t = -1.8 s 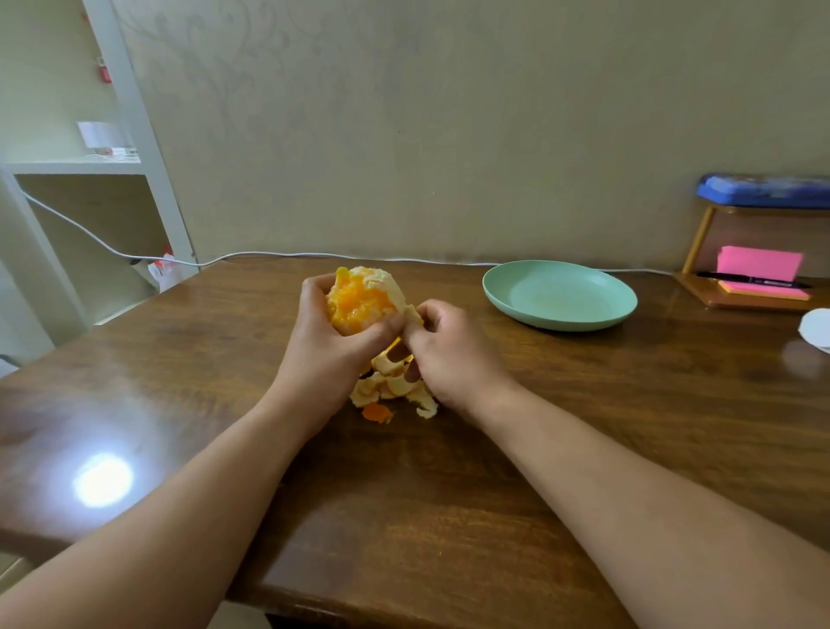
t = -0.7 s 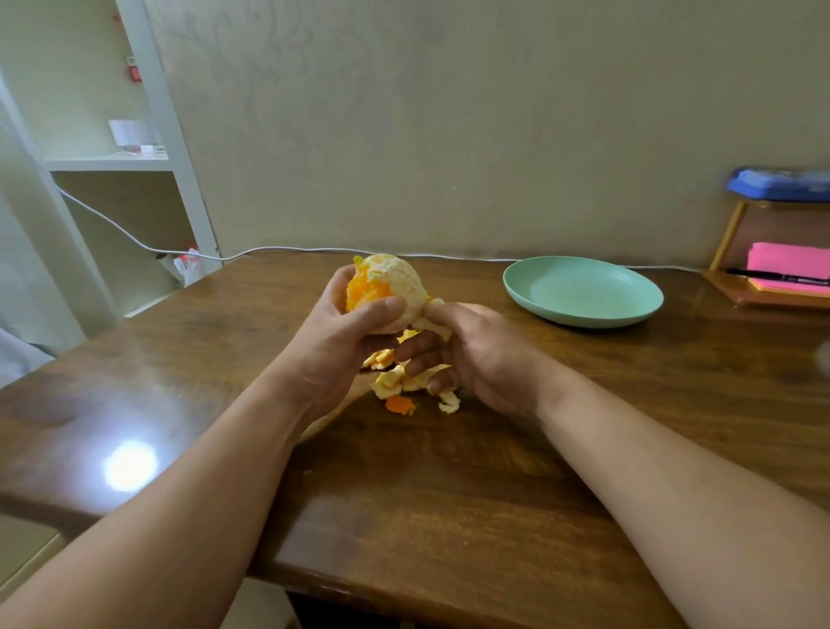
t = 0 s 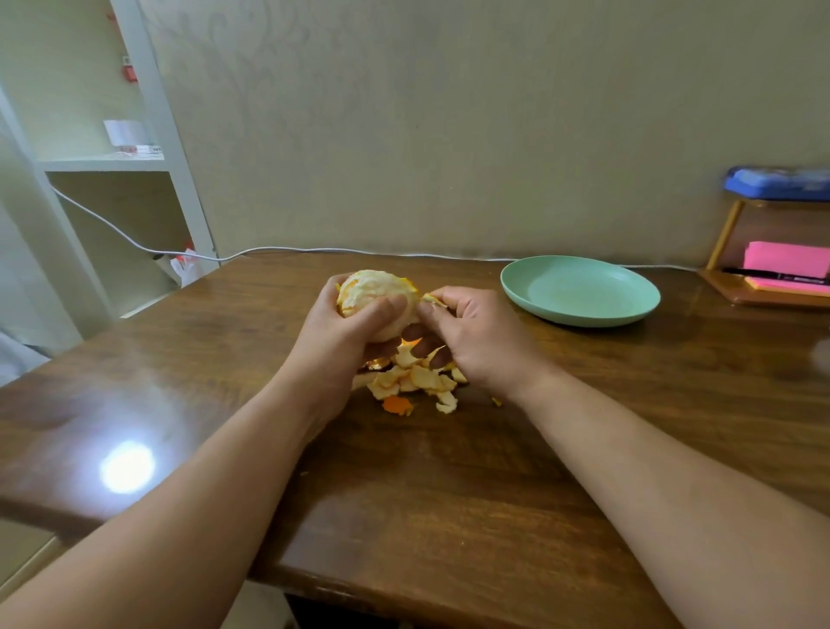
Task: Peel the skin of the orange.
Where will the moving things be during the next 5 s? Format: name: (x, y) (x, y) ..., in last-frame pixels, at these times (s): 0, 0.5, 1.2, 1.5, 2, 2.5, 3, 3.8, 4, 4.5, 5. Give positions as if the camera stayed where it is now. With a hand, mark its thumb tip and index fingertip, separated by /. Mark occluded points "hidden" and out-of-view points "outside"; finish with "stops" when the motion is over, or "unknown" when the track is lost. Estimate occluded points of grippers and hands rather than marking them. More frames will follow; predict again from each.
peeled orange: (377, 303) (373, 301) (403, 328) (398, 319) (400, 321) (391, 307) (388, 302) (392, 303) (400, 306) (370, 289) (357, 293)
left hand: (403, 299)/(380, 282) (397, 295)/(376, 281) (416, 367)/(414, 293) (418, 356)/(407, 286) (416, 361)/(409, 287) (415, 337)/(401, 277) (409, 325)/(395, 281) (415, 334)/(403, 275) (421, 338)/(410, 274) (383, 290)/(391, 274) (356, 273)/(374, 277)
right hand: (422, 306)/(412, 322) (421, 336)/(406, 298) (430, 335)/(427, 349) (430, 329)/(424, 339) (421, 339)/(403, 347) (414, 327)/(415, 327) (420, 325)/(423, 321) (422, 329)/(414, 330) (417, 327)/(413, 331) (420, 323)/(420, 317) (423, 339)/(424, 333)

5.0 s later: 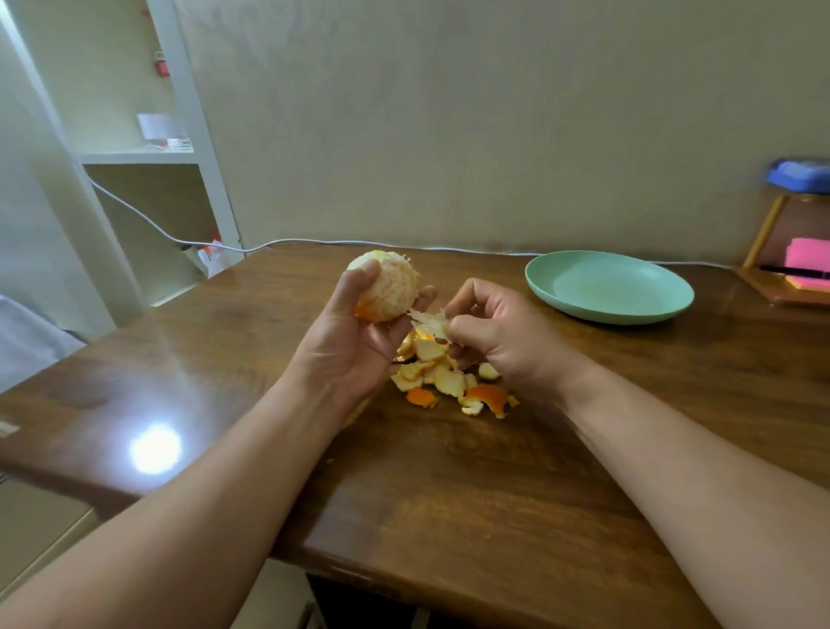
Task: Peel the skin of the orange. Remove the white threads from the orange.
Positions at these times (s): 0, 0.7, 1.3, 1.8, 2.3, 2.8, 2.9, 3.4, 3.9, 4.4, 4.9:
peeled orange: (383, 285) (343, 277) (336, 276) (358, 279) (372, 292) (343, 276) (348, 277) (366, 280) (423, 294) (510, 266) (488, 274)
pile of orange peels: (444, 371) (421, 364) (503, 348) (463, 311) (458, 303) (503, 303) stops
left hand: (383, 265)/(400, 270) (362, 266)/(345, 264) (351, 262)/(336, 259) (378, 264)/(360, 263) (397, 274)/(370, 271) (364, 261)/(339, 261) (367, 261)/(344, 262) (390, 270)/(365, 260) (459, 307)/(411, 259) (523, 289)/(483, 236) (501, 309)/(482, 249)
right hand: (449, 332)/(450, 326) (403, 400)/(390, 341) (429, 307)/(429, 305) (473, 346)/(459, 299) (478, 349)/(463, 308) (399, 311)/(403, 315) (426, 315)/(431, 318) (485, 278)/(480, 262) (511, 261)/(506, 277) (525, 257)/(520, 253) (520, 269)/(523, 265)

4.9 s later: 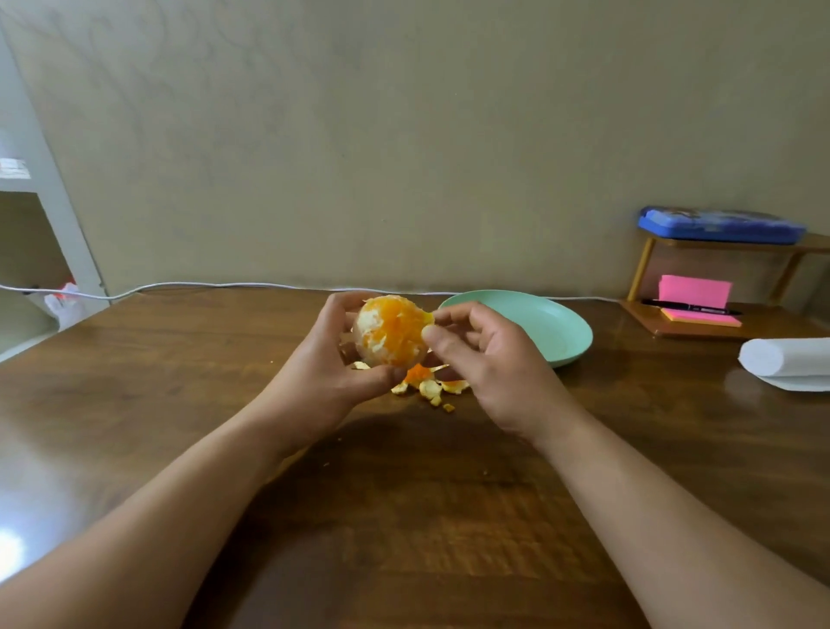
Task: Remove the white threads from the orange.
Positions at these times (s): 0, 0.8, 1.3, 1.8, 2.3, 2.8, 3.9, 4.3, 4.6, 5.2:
peeled orange: (392, 332) (401, 346) (395, 344) (391, 342) (389, 348) (390, 339) (392, 330) (394, 329) (392, 336) (374, 332)
left hand: (408, 373)/(384, 304) (420, 397)/(401, 304) (414, 390)/(402, 317) (409, 381)/(394, 321) (420, 387)/(390, 318) (387, 312)/(428, 349) (422, 369)/(391, 316) (425, 365)/(393, 319) (405, 351)/(406, 321) (376, 341)/(394, 330)
right hand: (425, 328)/(428, 320) (433, 345)/(436, 350) (439, 352)/(435, 358) (430, 352)/(434, 353) (432, 353)/(434, 365) (403, 360)/(418, 327) (431, 347)/(436, 355) (435, 349)/(439, 356) (435, 338)/(434, 344) (422, 355)/(419, 356)

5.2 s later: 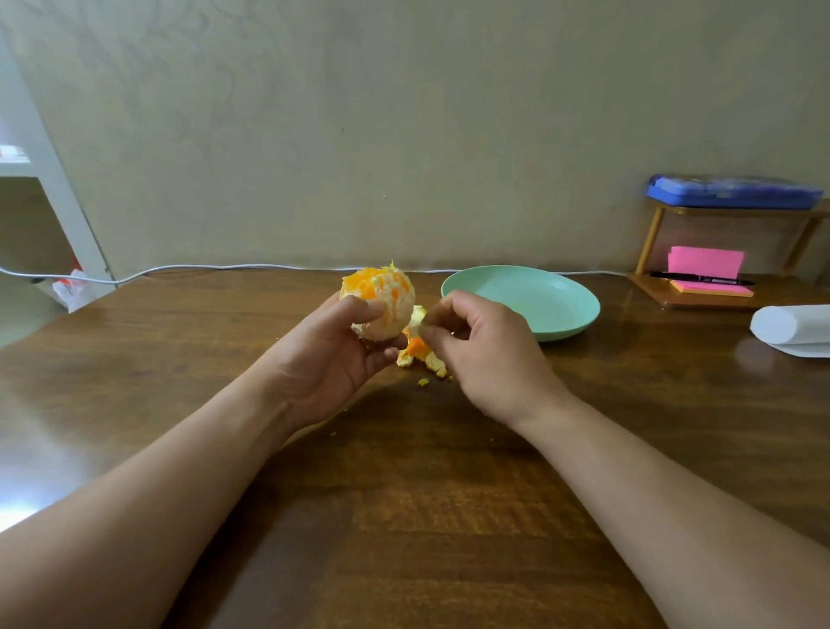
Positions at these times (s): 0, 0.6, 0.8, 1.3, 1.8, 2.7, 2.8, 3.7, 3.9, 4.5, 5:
peeled orange: (377, 302) (387, 304) (387, 303) (393, 304) (391, 303) (387, 301) (382, 300) (392, 313) (394, 317) (394, 322) (390, 315)
left hand: (380, 311)/(397, 302) (416, 328)/(391, 285) (417, 331)/(393, 286) (422, 333)/(403, 293) (429, 335)/(393, 284) (406, 317)/(401, 291) (397, 310)/(402, 295) (420, 340)/(387, 297) (418, 338)/(391, 302) (394, 319)/(424, 329) (398, 306)/(408, 316)
right hand: (426, 325)/(423, 326) (423, 305)/(428, 313) (426, 308)/(429, 318) (434, 315)/(435, 324) (430, 306)/(436, 310) (438, 314)/(437, 319) (438, 314)/(428, 325) (431, 323)/(437, 333) (437, 326)/(441, 333) (419, 308)/(431, 325) (423, 313)/(430, 322)

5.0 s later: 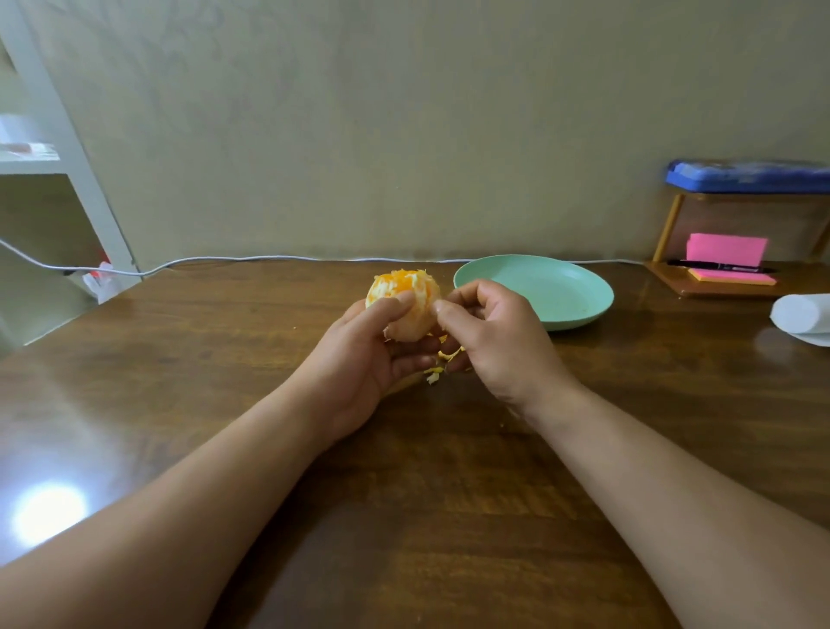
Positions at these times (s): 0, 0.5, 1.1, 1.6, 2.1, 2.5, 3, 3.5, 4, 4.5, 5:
peeled orange: (403, 305) (394, 309) (395, 305) (392, 301) (384, 307) (394, 312) (394, 315) (386, 306) (389, 306) (389, 311) (398, 318)
left hand: (411, 296)/(421, 306) (376, 269)/(425, 297) (396, 272)/(428, 293) (382, 271)/(415, 291) (402, 277)/(411, 303) (404, 284)/(416, 306) (407, 285)/(416, 307) (382, 280)/(411, 306) (388, 280)/(406, 299) (394, 286)/(403, 299) (405, 290)/(405, 316)
right hand: (435, 303)/(442, 312) (416, 320)/(426, 292) (409, 324)/(435, 304) (427, 316)/(438, 311) (423, 317)/(442, 325) (450, 303)/(461, 316) (431, 313)/(435, 316) (451, 308)/(443, 301) (410, 319)/(429, 312) (428, 312)/(442, 325) (431, 324)/(439, 329)

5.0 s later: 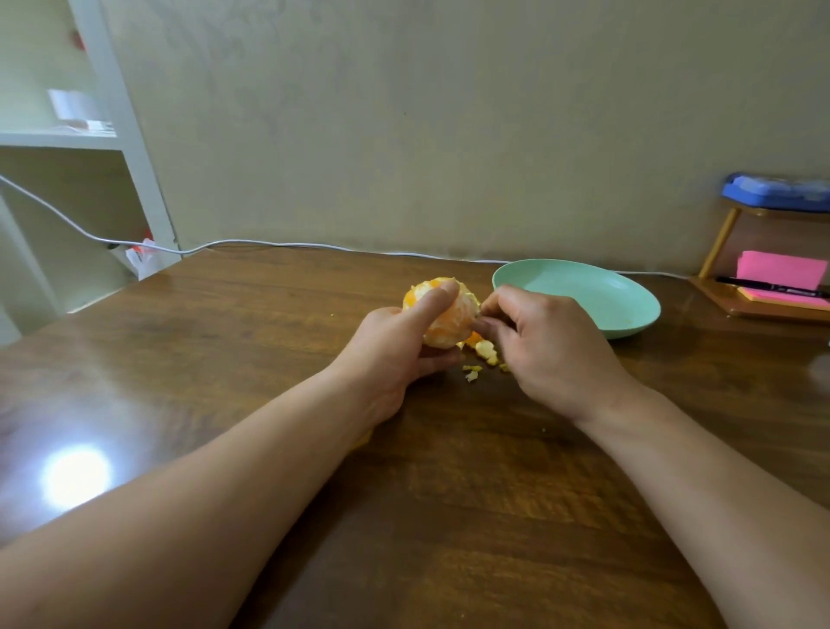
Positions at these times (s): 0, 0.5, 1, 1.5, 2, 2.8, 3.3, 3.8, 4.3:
left hand: (452, 284)/(447, 312) (451, 286)/(453, 310) (453, 284)/(446, 311) (450, 278)/(426, 309) (454, 283)/(436, 307) (437, 280)/(438, 304) (445, 283)/(439, 306) stops
right hand: (476, 321)/(483, 327) (480, 319)/(493, 328) (473, 321)/(487, 327) (472, 318)/(485, 331) (471, 322)/(496, 332) (490, 309)/(481, 310) (468, 322)/(474, 321) (470, 321)/(483, 331) (474, 319)/(480, 321)

